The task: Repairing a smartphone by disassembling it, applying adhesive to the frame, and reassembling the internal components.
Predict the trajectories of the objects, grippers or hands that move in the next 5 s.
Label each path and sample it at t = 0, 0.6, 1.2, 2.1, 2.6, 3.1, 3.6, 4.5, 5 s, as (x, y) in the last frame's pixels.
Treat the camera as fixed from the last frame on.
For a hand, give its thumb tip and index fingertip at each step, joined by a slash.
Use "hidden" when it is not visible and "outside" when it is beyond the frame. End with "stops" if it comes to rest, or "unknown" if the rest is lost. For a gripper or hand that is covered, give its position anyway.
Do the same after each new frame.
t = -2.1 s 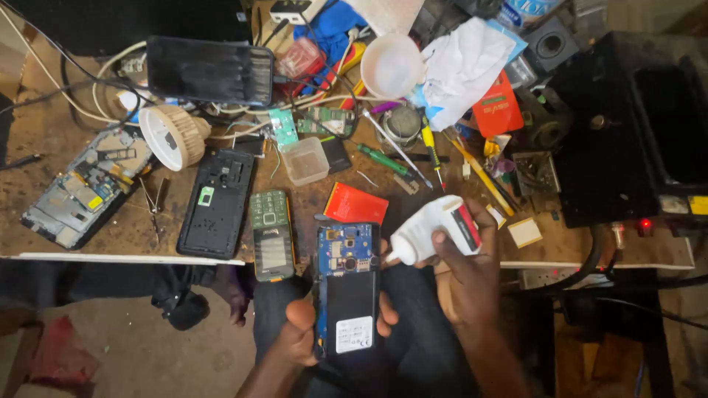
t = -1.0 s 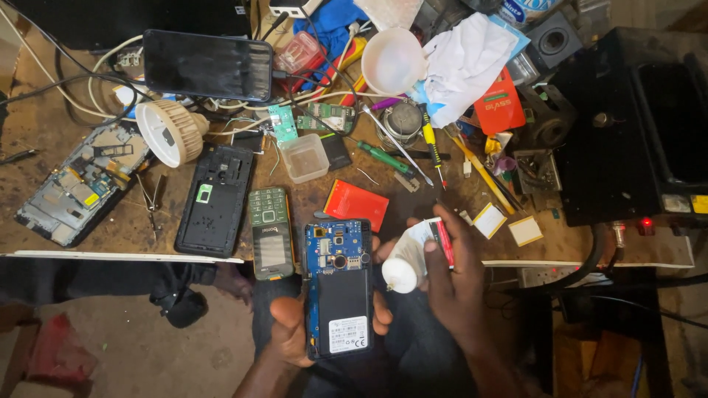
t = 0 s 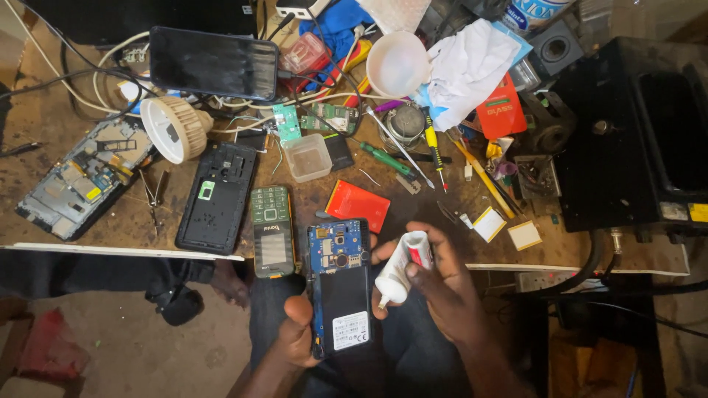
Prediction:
opened smartphone with blue circuit board: (342, 287) (353, 291) (370, 308) (370, 301) stops
white glue tube with red label: (403, 266) (413, 275) (477, 291) (424, 310) (425, 311) (433, 303) (432, 308) (447, 306) (441, 327)
left hand: (294, 307)/(379, 261) (325, 318)/(373, 286) (356, 287)/(394, 273) (357, 284)/(367, 237) stops
right hand: (410, 270)/(404, 232) (417, 277)/(398, 267) (459, 301)/(463, 268) (415, 307)/(407, 285) (407, 301)/(404, 285) (423, 299)/(416, 280) (425, 305)/(415, 282) (434, 314)/(431, 289) (432, 330)/(423, 303)

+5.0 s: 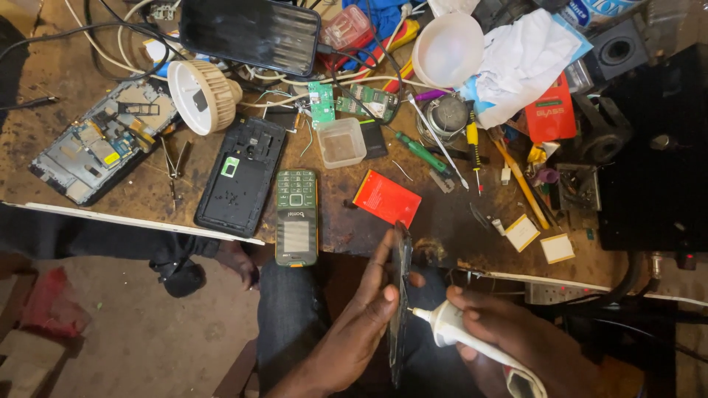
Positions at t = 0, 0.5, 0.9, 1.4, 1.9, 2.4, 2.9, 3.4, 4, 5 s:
opened smartphone with blue circuit board: (398, 305) (398, 303) (397, 302) (397, 303) (396, 302) (392, 303) (416, 316) (402, 315) (444, 325) (449, 328)
white glue tube with red label: (478, 344) (466, 354) (463, 354) (476, 359) (457, 357) (526, 290) (439, 275) (444, 265) (439, 261) (439, 267)
small white glue cap: (498, 226) (498, 226) (498, 226) (498, 226) (498, 226) (498, 226) (498, 226) (498, 226) (480, 236) (461, 251)
left hand: (389, 288)/(393, 235) (391, 292)/(388, 232) (389, 293)/(389, 231) (387, 291)/(385, 232) (390, 293)/(383, 230) (382, 312)/(388, 235) (415, 383)/(435, 256) (395, 371)/(420, 270) (416, 373)/(445, 269) (421, 381)/(448, 272)
right hand: (466, 346)/(460, 316) (458, 368)/(458, 329) (453, 364)/(450, 332) (492, 370)/(469, 336) (449, 358)/(452, 337) (559, 289)/(525, 264) (446, 285)/(437, 269) (509, 256)/(480, 248) (487, 242)/(470, 224) (469, 252)/(446, 244)

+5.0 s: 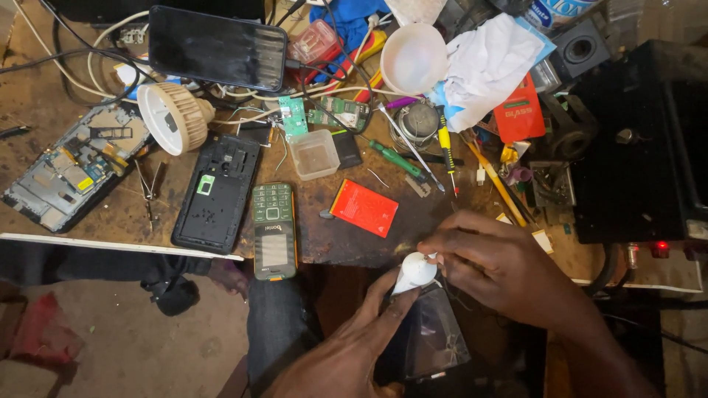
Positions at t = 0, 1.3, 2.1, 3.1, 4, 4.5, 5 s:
opened smartphone with blue circuit board: (427, 334) (430, 335) (432, 335) (428, 332) (438, 349) (439, 345) (432, 332)
white glue tube with red label: (415, 273) (416, 275) (415, 276) (410, 276) (416, 295) (417, 292) (466, 268)
left hand: (402, 389)/(423, 277) (402, 393)/(422, 281) (398, 389)/(424, 281) (390, 384)/(417, 282) (397, 381)/(427, 303) (402, 385)/(422, 300) (407, 389)/(415, 284)
right hand: (441, 258)/(418, 251) (443, 259)/(420, 250) (445, 256)/(423, 252) (432, 276)/(420, 268) (424, 272)/(457, 288) (421, 278)/(448, 285) (505, 240)/(510, 253)

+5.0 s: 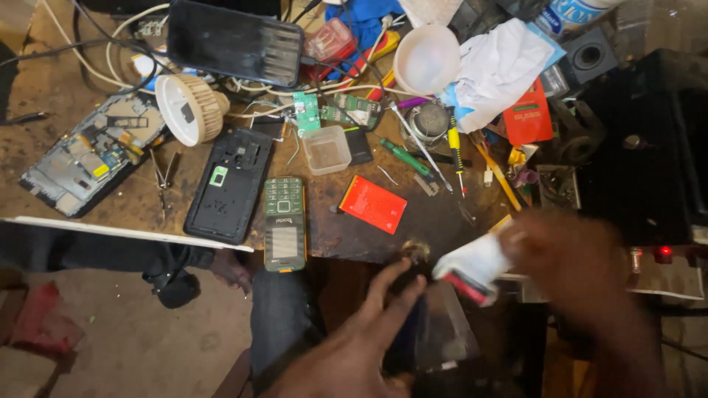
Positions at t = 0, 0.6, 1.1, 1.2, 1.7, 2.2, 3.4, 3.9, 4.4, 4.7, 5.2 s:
opened smartphone with blue circuit board: (439, 327) (391, 308) (391, 302) (391, 302) (390, 301) (391, 304) stops
white glue tube with red label: (473, 266) (488, 221) stops
left hand: (413, 382)/(423, 279) (392, 338)/(388, 249) (401, 348)/(382, 246) (401, 346)/(381, 244) (403, 346)/(379, 243) (399, 347)/(384, 246) (393, 328)/(382, 252) (398, 327)/(379, 252) (400, 325)/(381, 253) (396, 326)/(377, 253) (402, 322)/(382, 254)
right hand: (511, 240)/(515, 254) (435, 307)/(427, 302) (407, 306)/(410, 317) (406, 306)/(410, 319) (403, 304)/(406, 318) (404, 308)/(412, 293) (403, 322)/(414, 309) (400, 315)/(417, 307) (403, 316)/(416, 305) (400, 314)/(416, 304) (397, 320)/(412, 301)

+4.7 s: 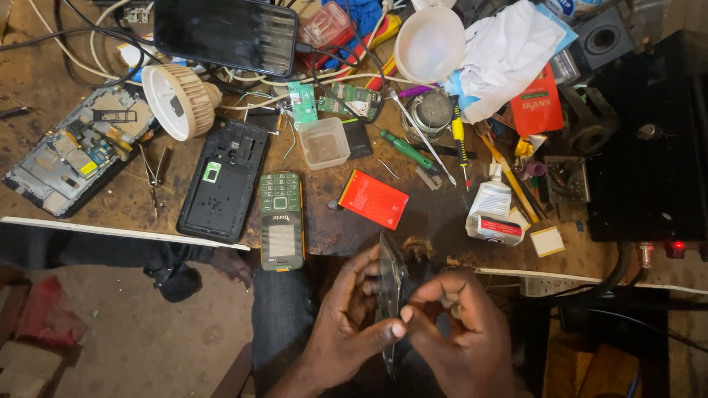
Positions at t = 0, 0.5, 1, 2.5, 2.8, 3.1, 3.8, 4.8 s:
opened smartphone with blue circuit board: (391, 304) (389, 304) (374, 320) (162, 305) stops
left hand: (399, 325)/(379, 248) (405, 321)/(384, 250) (374, 331)/(370, 253) (125, 310)/(173, 247) (126, 311)/(179, 245) (130, 310)/(181, 246) stops
right hand: (403, 312)/(419, 302) (400, 318)/(415, 298) (448, 250)/(432, 276) (252, 179)/(255, 150) (249, 168)/(261, 155) (245, 163)/(257, 156) (255, 162)/(265, 155) (247, 234)/(239, 222)

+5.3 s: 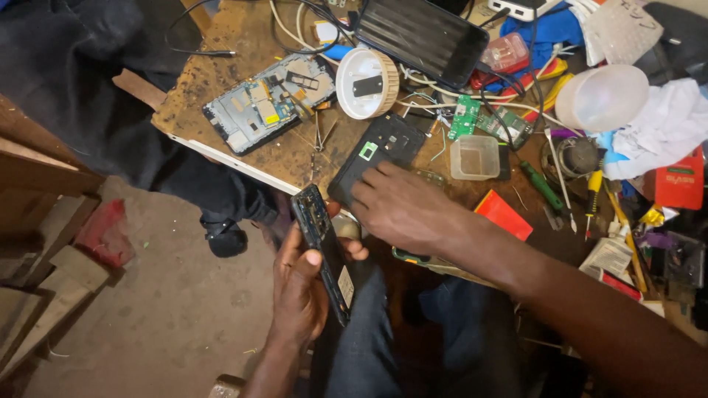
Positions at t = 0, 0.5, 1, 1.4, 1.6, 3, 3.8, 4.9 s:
opened smartphone with blue circuit board: (324, 254) (325, 255) (324, 255) (325, 255) (327, 255) (330, 256) (333, 255) (366, 222)
green-handled screwdriver: (544, 188) (544, 188) (544, 188) (544, 188) (544, 188) (424, 187) (406, 175) (449, 192)
left hand: (316, 251)/(332, 209) (318, 250)/(332, 208) (319, 251)/(328, 206) (318, 251)/(332, 208) (319, 252)/(336, 210) (326, 255)/(343, 208) (330, 253)/(338, 202) (363, 209)/(377, 180)
right hand: (362, 215)/(368, 212) (370, 216)/(385, 219) (374, 218)/(384, 219) (464, 173)/(439, 148) (479, 119)/(478, 112) (427, 206)/(422, 185) (408, 195)/(408, 174) (442, 190)/(437, 173)

